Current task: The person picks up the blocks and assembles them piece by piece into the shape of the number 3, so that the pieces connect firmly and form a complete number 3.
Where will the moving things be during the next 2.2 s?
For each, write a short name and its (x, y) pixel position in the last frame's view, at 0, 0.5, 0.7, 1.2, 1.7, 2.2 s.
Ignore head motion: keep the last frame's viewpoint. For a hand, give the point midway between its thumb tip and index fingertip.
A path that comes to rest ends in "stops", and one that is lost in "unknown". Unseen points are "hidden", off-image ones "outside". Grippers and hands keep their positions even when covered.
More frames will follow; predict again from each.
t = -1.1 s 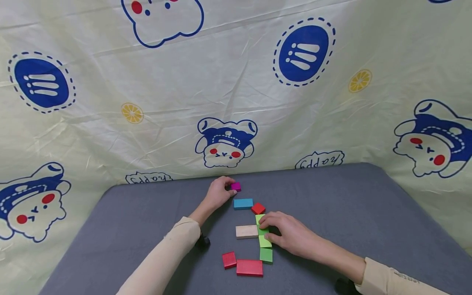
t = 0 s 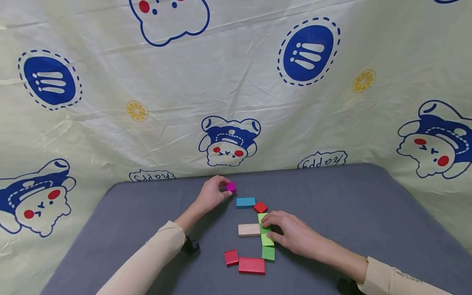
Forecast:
small magenta cube block: (231, 188) (226, 198) (227, 200) (230, 202) stops
left hand: (239, 188) (234, 197) (235, 200) (238, 202) stops

